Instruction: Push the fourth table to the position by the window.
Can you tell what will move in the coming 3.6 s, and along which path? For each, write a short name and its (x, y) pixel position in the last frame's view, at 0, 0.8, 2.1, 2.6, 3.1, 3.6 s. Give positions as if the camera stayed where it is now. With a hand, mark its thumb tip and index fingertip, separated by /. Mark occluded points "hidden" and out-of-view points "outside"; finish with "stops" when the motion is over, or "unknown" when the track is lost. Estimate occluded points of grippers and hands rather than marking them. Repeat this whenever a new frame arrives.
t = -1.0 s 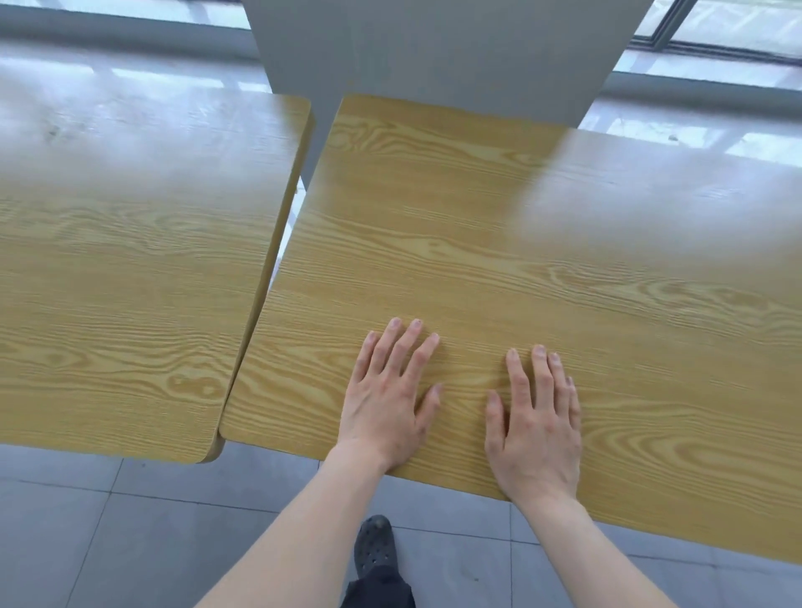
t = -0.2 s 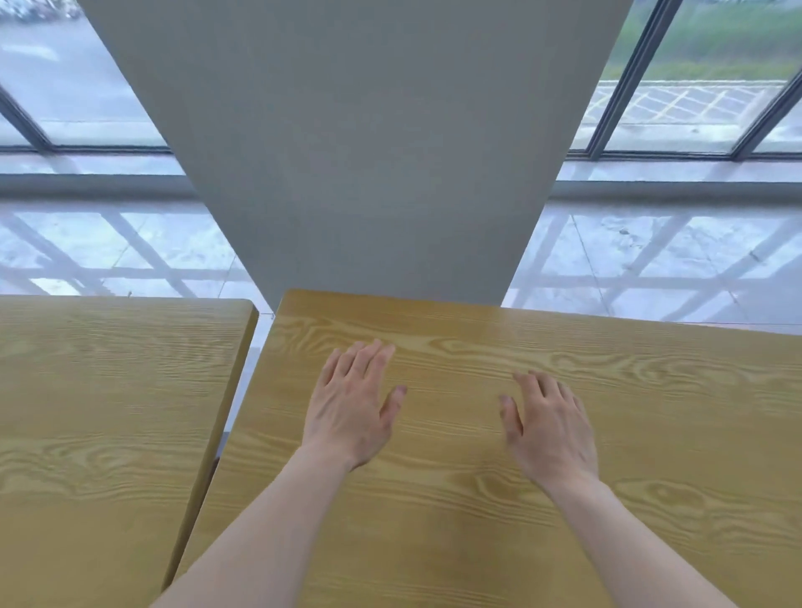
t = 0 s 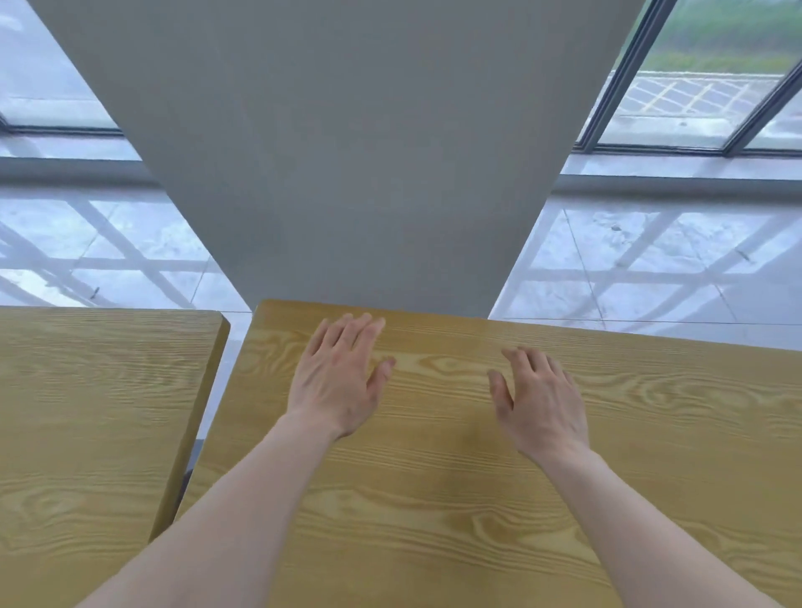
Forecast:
light wood-grain table: (501, 501) (456, 495) (463, 497) stops
left hand: (388, 355)/(379, 320) (377, 316)/(362, 315) (295, 362)/(291, 332) outside outside outside
right hand: (496, 374)/(509, 356) (420, 319)/(456, 334) (350, 365)/(378, 345) outside outside outside

